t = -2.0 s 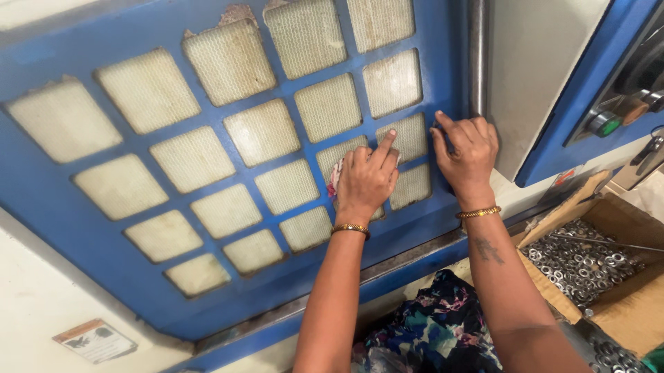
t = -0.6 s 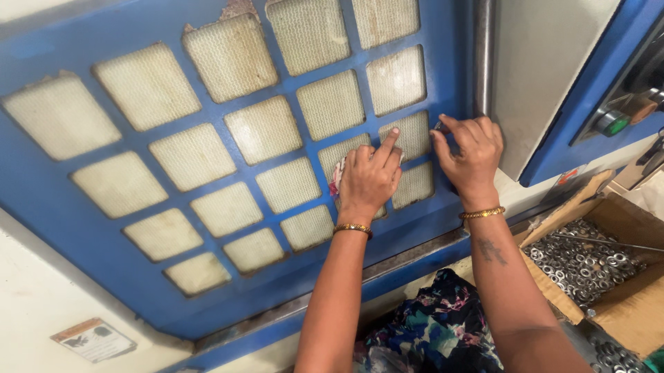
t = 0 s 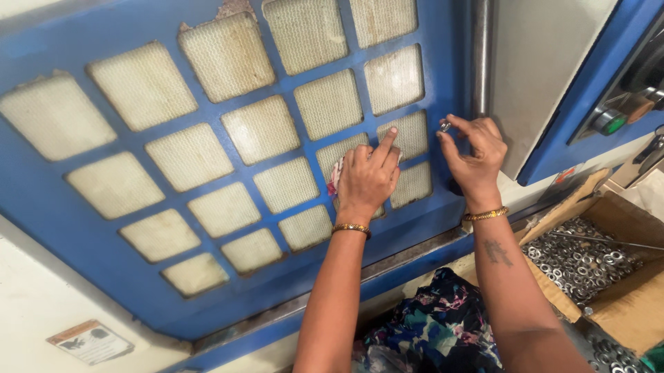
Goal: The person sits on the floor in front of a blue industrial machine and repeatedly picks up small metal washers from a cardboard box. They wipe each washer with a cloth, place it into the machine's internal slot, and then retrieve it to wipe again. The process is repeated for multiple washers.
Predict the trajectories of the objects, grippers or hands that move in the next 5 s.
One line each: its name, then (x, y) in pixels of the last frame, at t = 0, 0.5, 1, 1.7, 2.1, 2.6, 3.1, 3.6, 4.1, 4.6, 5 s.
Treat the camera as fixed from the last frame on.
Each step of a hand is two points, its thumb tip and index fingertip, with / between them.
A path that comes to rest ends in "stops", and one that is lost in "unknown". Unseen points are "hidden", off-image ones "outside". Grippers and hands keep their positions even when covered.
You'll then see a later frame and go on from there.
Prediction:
pink and white cloth: (336, 177) (336, 177) (336, 177) (339, 177) (343, 176) (352, 182) (384, 182) (396, 180) (391, 180) stops
small metal washer: (444, 125) (445, 126) (448, 126) (448, 126) (447, 128) (443, 134) (441, 136) (441, 138) (436, 135) stops
left hand: (394, 163)/(394, 151) (394, 163)/(394, 151) (392, 163)/(393, 151) (395, 163)/(396, 151) (398, 167)/(399, 159) (402, 178)/(407, 162) (407, 188)/(408, 165) (416, 187)/(413, 159) (411, 189)/(410, 156) stops
right hand: (441, 131)/(449, 117) (441, 132)/(450, 118) (443, 132)/(453, 116) (444, 131)/(454, 117) (443, 134)/(453, 122) (441, 141)/(447, 127) (437, 144)/(445, 133) (436, 144)/(443, 133) stops

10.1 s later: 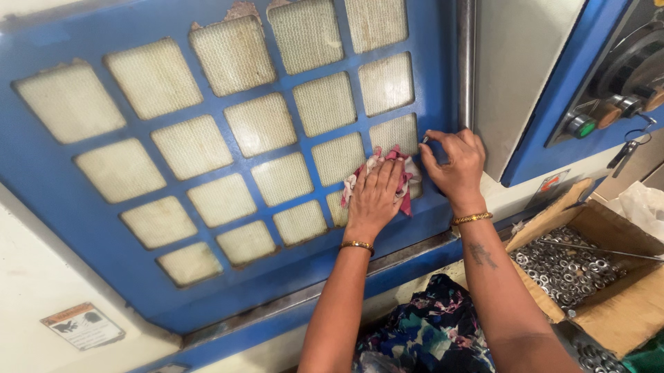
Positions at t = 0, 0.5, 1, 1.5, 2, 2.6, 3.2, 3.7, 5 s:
pink and white cloth: (381, 180) (380, 181) (380, 181) (365, 195) (286, 227) (238, 255) (125, 261) (110, 258) (102, 250)
small metal washer: (425, 140) (426, 140) (423, 142) (409, 161) (322, 210) (249, 262) (269, 212) hidden hidden
blue sliding door with window grid: (260, 125) (260, 125) (260, 125) (248, 141) (206, 161) (151, 210) (131, 226) (130, 223) (122, 219)
left hand: (402, 193)/(399, 159) (402, 193)/(399, 159) (401, 192)/(399, 161) (387, 205)/(383, 175) (310, 226)/(306, 202) (234, 235)/(235, 220) (174, 224)/(176, 207) (161, 229)/(162, 213) (165, 225)/(164, 216)
right hand: (424, 144)/(430, 135) (424, 144)/(430, 135) (422, 146)/(428, 136) (408, 167)/(412, 158) (324, 215)/(326, 202) (252, 269)/(250, 253) (271, 210)/(271, 205) (255, 207)/(253, 199) (248, 199)/(250, 196)

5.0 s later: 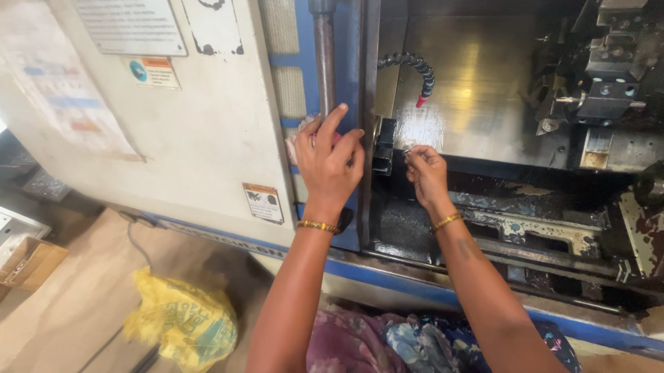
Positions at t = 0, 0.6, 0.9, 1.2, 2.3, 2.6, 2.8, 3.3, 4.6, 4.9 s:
small metal washer: hidden hidden hidden (409, 153) (393, 156) stops
small metal washer: (409, 153) (373, 141) (369, 142) (368, 139) stops
left hand: (353, 141)/(358, 133) (366, 148)/(364, 137) (362, 145)/(362, 135) (361, 143)/(360, 134) stops
right hand: (408, 154)/(411, 152) (377, 139)/(380, 133) (391, 146)/(394, 137) (417, 155)/(416, 148) (394, 154)/(393, 150) (394, 155)/(393, 151) stops

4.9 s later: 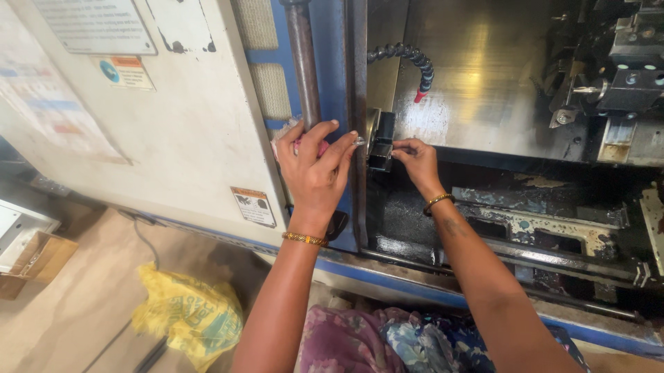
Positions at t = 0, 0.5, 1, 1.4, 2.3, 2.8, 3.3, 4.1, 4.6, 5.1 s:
pink and white cloth: (296, 142) (295, 141) (302, 141) (302, 139) (308, 140) (318, 146) (424, 162) (511, 183) (492, 182) (492, 186)
small metal washer: (360, 142) (359, 141) (366, 140) (366, 139) (366, 138) (378, 144) (470, 165) (564, 195) (556, 198) (561, 207)
blue sliding door with window grid: (306, 119) (306, 122) (311, 115) (311, 115) (309, 113) (315, 102) (356, 96) (412, 99) (383, 96) (370, 97)
left hand: (352, 145)/(352, 134) (352, 146)/(352, 135) (357, 145)/(357, 132) (356, 144)/(358, 132) (359, 144)/(358, 135) (374, 147)/(372, 138) (461, 167)/(464, 159) (552, 193)/(563, 186) (543, 198)/(552, 190) (551, 206)/(561, 197)
right hand: (393, 152)/(394, 144) (393, 159)/(391, 147) (397, 179)/(394, 144) (396, 182)/(394, 144) (403, 182)/(393, 147) (404, 176)/(408, 149) outside outside outside outside

